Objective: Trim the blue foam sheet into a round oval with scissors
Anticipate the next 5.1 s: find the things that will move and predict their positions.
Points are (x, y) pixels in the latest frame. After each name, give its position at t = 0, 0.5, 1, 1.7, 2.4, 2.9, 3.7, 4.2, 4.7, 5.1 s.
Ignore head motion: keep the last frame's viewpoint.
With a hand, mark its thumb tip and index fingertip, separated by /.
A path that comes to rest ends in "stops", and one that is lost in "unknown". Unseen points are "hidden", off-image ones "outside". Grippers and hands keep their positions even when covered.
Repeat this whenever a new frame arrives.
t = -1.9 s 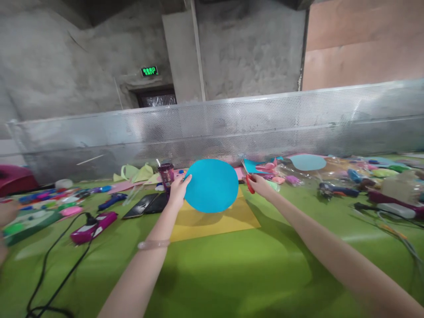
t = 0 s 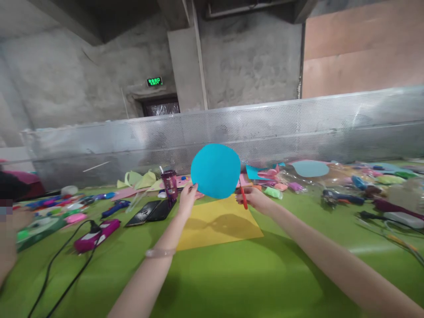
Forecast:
blue foam oval: (216, 171) (207, 189) (212, 194) (214, 196) stops
red-handled scissors: (243, 195) (252, 191) (250, 195) (248, 196) (248, 194) (248, 195) (249, 196) (249, 194) (250, 197) (249, 197)
left hand: (198, 183)/(198, 184) (184, 181)/(184, 182) (189, 181)/(190, 183) (191, 182)/(192, 182) stops
right hand: (235, 195)/(237, 194) (242, 189)/(246, 193) (245, 195)/(248, 196) (242, 196)/(245, 198) (241, 193)/(243, 195) (241, 194)/(244, 196) (242, 195)/(246, 197) (244, 192)/(245, 195) (243, 197)/(246, 199) (243, 197)/(245, 199)

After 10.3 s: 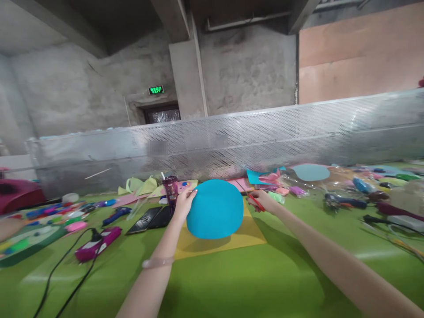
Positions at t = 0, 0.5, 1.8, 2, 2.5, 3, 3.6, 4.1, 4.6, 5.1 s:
blue foam oval: (215, 209) (215, 210) (216, 211) (216, 211) (217, 211) (217, 211) (216, 211) (216, 211) (218, 216) (222, 216)
left hand: (197, 189)/(197, 189) (198, 190)/(198, 190) (200, 190)/(200, 190) (200, 190)/(200, 190) (200, 190)/(200, 190) (200, 190)/(199, 191) (200, 190)/(199, 190) (199, 190)/(199, 190) (202, 192)/(203, 192) (207, 196)/(208, 193)

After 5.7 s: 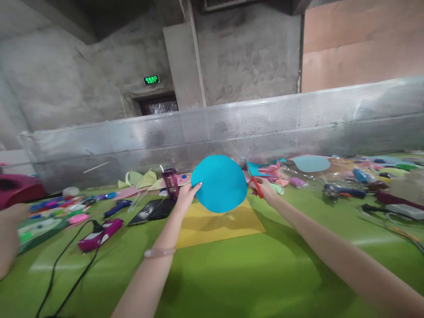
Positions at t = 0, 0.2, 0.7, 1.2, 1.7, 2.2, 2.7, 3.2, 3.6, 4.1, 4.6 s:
right hand: (248, 183)/(249, 185) (248, 185)/(250, 186) (248, 190)/(252, 192) (248, 190)/(251, 192) (248, 190)/(251, 192) (249, 191)/(252, 193) (249, 190)/(252, 193) (249, 189)/(253, 193) (248, 189)/(253, 192) (248, 188)/(252, 193) (245, 187)/(248, 192)

